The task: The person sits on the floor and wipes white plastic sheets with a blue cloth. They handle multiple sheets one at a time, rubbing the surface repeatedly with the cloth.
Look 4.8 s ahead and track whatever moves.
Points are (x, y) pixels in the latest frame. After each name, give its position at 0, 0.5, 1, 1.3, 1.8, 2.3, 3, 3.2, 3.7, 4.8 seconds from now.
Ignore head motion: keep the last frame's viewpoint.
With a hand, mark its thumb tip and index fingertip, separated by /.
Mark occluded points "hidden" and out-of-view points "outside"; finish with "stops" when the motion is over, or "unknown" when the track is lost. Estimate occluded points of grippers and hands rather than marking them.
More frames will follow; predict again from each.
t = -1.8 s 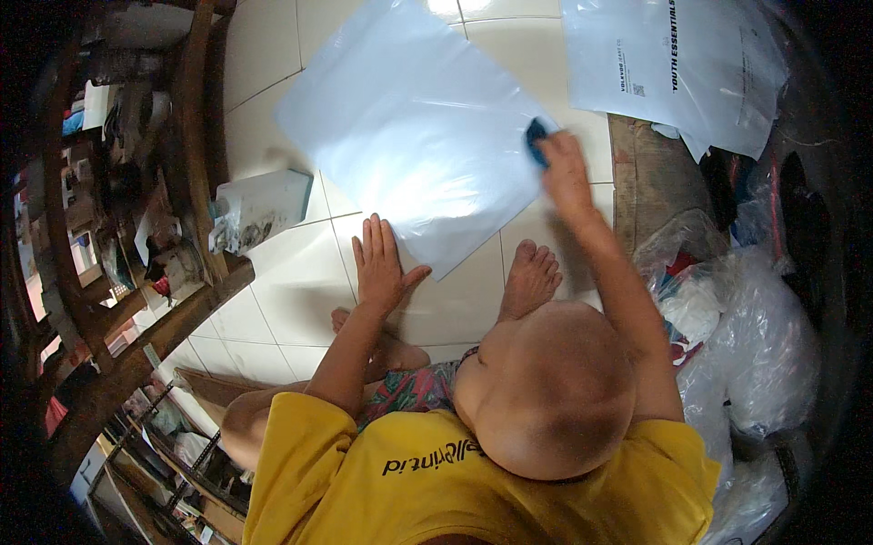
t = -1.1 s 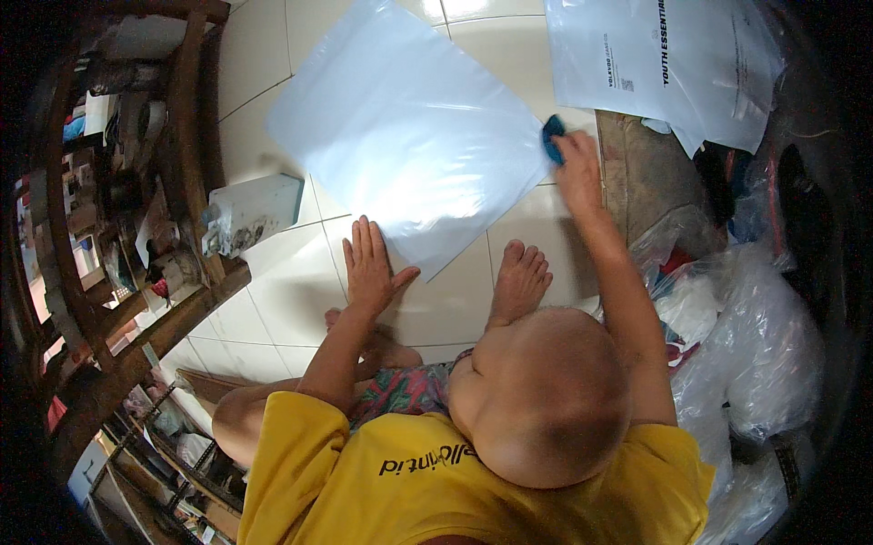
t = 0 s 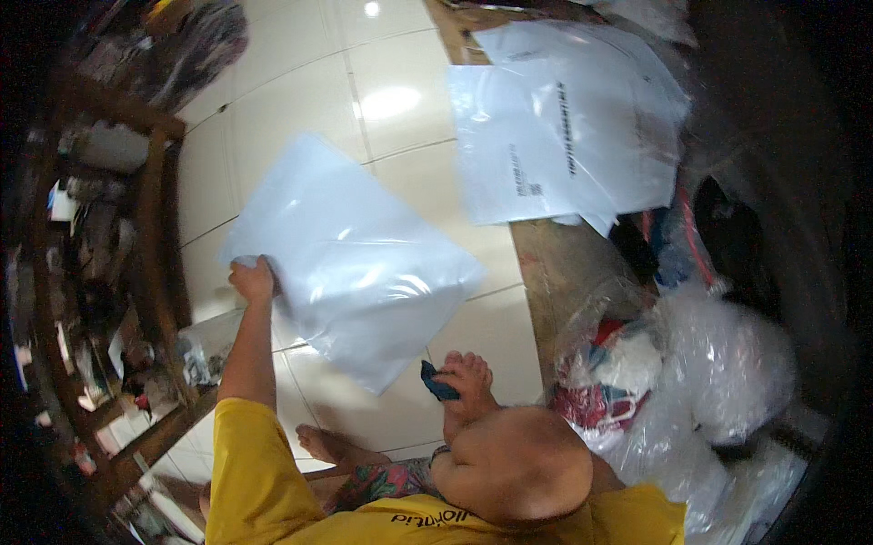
blue cloth: (436, 381) (441, 378) (434, 383) (431, 386) (428, 387) (428, 382) (489, 364) (516, 331) (510, 310) (497, 313)
blank white plastic sheet: (352, 259) (374, 259) (323, 111) (283, 144) (294, 157) stops
printed white plastic sheet: (566, 139) (566, 139) (566, 139) (566, 139) (566, 139) (557, 146) (425, 234) (400, 259) (388, 267) (382, 272)
left hand: (264, 257)/(238, 263) (318, 249)/(327, 243) (200, 121)/(210, 118) (193, 174)/(195, 178) (359, 187)/(348, 173) (477, 208)/(468, 206) (348, 336)/(350, 334) (322, 356)/(325, 352) (317, 347)/(310, 329) (447, 383)/(451, 358)
right hand: (446, 395)/(439, 376) (446, 395)/(438, 377) (442, 398)/(435, 382) (440, 398)/(432, 384) (438, 404)/(429, 385) (432, 395)/(427, 368) (488, 365)/(489, 343) (518, 334)/(514, 310) (498, 325)/(503, 301) (490, 325)/(493, 296)

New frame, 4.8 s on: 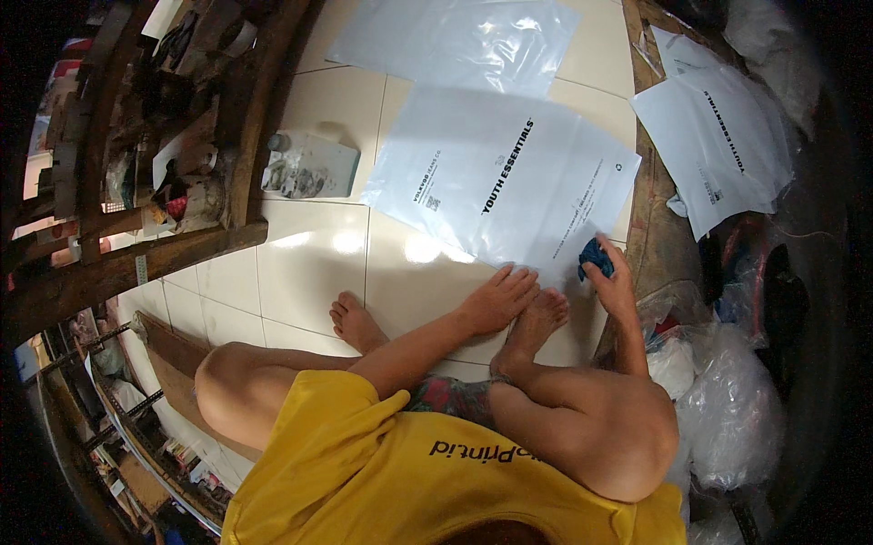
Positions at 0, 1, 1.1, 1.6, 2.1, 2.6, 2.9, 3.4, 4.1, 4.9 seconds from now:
blue cloth: (595, 259) (538, 278) (537, 278) (598, 176) (566, 220) (537, 286) (604, 180) (547, 263) (562, 236) (610, 175)
left hand: (518, 308)/(533, 285) (507, 330)/(526, 301) (506, 330)/(526, 301) (505, 324)/(528, 298) (502, 327)/(523, 301) stops
right hand: (585, 267)/(596, 243) (542, 291)/(541, 270) (540, 289)/(539, 270) (604, 195)/(603, 172) (573, 233)/(571, 217) (547, 287)/(545, 277) (612, 192)/(610, 173) (556, 270)/(556, 263) (571, 244)/(568, 234) (617, 186)/(615, 168)

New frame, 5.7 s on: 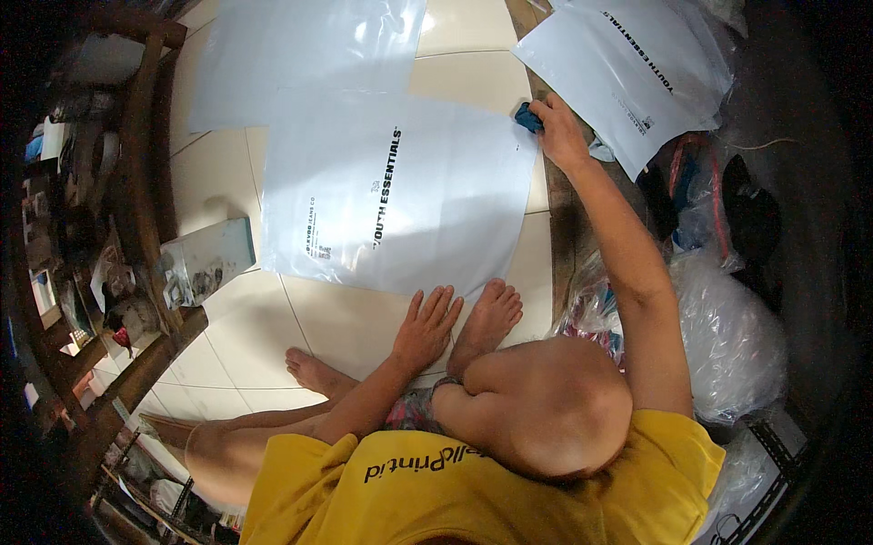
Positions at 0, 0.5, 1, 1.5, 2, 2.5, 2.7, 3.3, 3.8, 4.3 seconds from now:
blue cloth: (528, 117) (493, 187) (497, 191) (507, 106) (520, 175) (451, 213) (409, 238) (400, 275) (389, 295) (414, 158)
printed white plastic sheet: (394, 195) (389, 199) (390, 195) (391, 197) (390, 199) (392, 192) (392, 193) (403, 209) stops
left hand: (447, 329)/(459, 299) (446, 330)/(457, 301) (447, 328)/(458, 298) (444, 331)/(456, 302) (446, 330)/(454, 301) (394, 289)/(348, 263) (401, 290)/(348, 265) (408, 304)/(359, 276) (414, 312)/(364, 281) (413, 310)/(357, 285)
right hand: (543, 128)/(533, 107) (507, 194)/(497, 186) (510, 197)/(502, 188) (522, 114)/(502, 97) (512, 182)/(522, 168) (441, 215)/(436, 190) (409, 246)/(401, 215) (411, 282)/(389, 264) (400, 296)/(388, 287) (431, 164)/(417, 150)

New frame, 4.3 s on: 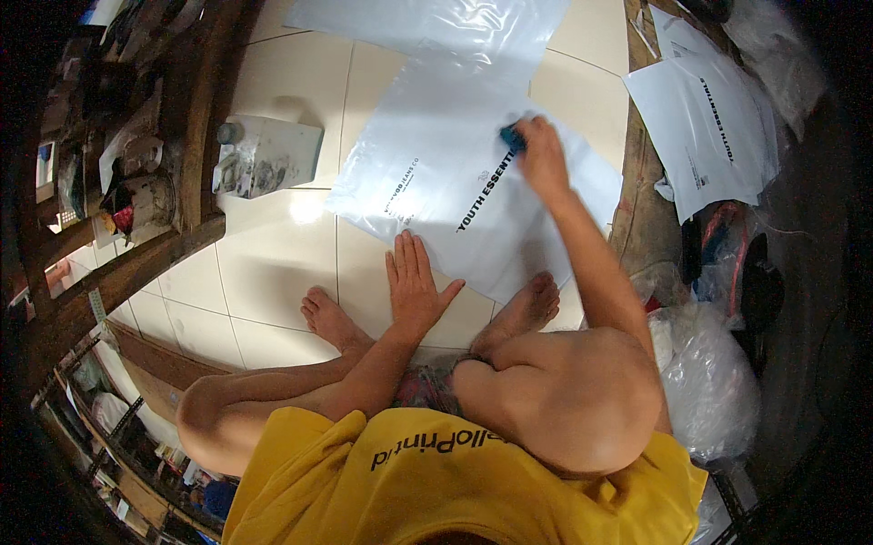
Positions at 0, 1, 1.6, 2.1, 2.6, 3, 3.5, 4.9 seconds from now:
blue cloth: (513, 138) (450, 242) (453, 254) (463, 238) (454, 242) (484, 221) (443, 210) (457, 168)
printed white plastic sheet: (480, 180) hidden (456, 188) (443, 190) (443, 190) (443, 190) (446, 187) hidden
right hand: (525, 148)/(519, 131) (466, 252)/(451, 233) (442, 267)/(449, 243) (465, 236)/(457, 221) (448, 247)/(441, 231) (480, 228)/(473, 212) (450, 225)/(446, 216) (464, 178)/(461, 171)

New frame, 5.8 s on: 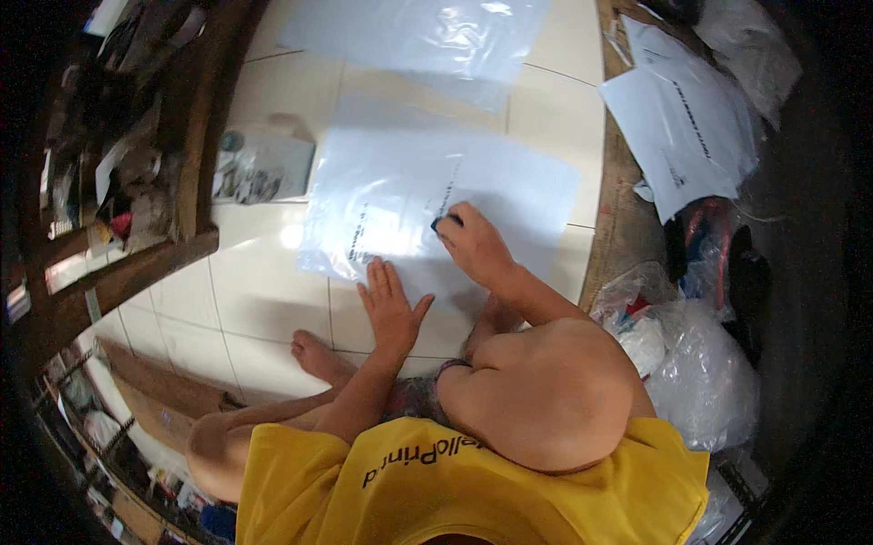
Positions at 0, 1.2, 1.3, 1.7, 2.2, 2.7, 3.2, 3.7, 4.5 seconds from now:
blue cloth: (443, 223) (460, 137) (440, 189) (461, 138) (438, 155) (435, 151) (444, 138) (458, 157) (448, 116)
right hand: (447, 238)/(445, 229) (467, 141)/(460, 132) (449, 195)/(442, 189) (466, 141)/(463, 133) (445, 165)/(438, 156) (443, 158)/(436, 149) (450, 143)/(446, 135) (464, 163)/(460, 156) (449, 117)/(447, 109)

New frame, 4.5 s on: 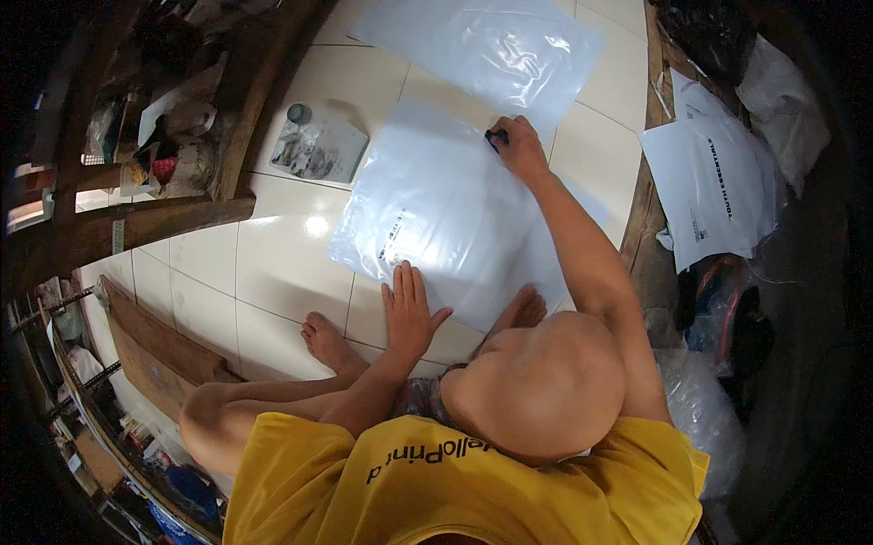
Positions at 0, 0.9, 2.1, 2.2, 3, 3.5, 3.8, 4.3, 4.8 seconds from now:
blue cloth: (496, 138) (518, 193) (464, 220) (466, 218) (474, 235) (496, 245) (519, 199) (525, 181) (512, 187)
stained plastic solvent jug: (318, 144) (318, 144) (318, 144) (318, 144) (318, 144) (318, 144) (324, 134) (423, 164) (404, 163)
left hand: (450, 311)/(413, 271) (457, 283)/(429, 250) (430, 205)/(429, 205) (436, 207)/(432, 200) (466, 236)/(469, 233) (332, 199)/(295, 202) (332, 153)/(287, 128) (431, 196)/(441, 124) (458, 210)/(512, 159)
right hand: (497, 139)/(497, 131) (531, 178)/(522, 171) (478, 215)/(468, 209) (479, 214)/(468, 205) (474, 221)/(472, 197) (495, 220)/(479, 205) (525, 185)/(516, 182) (526, 173)/(523, 158) (518, 177)/(505, 172)

